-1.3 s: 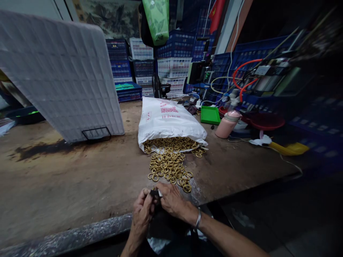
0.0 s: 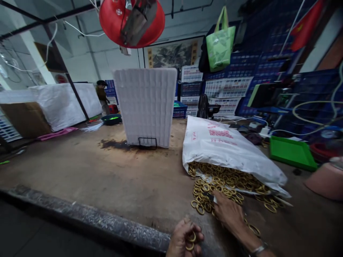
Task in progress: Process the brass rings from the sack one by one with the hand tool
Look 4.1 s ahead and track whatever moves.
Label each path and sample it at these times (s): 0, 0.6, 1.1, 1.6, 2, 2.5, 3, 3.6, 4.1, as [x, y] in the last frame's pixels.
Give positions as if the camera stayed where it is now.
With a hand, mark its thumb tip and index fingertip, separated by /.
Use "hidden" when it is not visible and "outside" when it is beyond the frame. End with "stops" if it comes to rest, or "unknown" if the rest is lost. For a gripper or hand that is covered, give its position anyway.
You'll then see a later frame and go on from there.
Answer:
small trimming knife: [212, 198] [212, 219] [216, 217] [220, 216] [222, 214] [212, 222] [210, 212] [204, 184] [216, 191]
brass ring: hidden [200, 217] [205, 217] [210, 218] [212, 219] [211, 220] [213, 225] [203, 242] [207, 226]
left hand: [193, 220]/[193, 226] [200, 214]/[199, 225] unknown
right hand: [219, 202]/[212, 197] [204, 218]/[202, 219] unknown

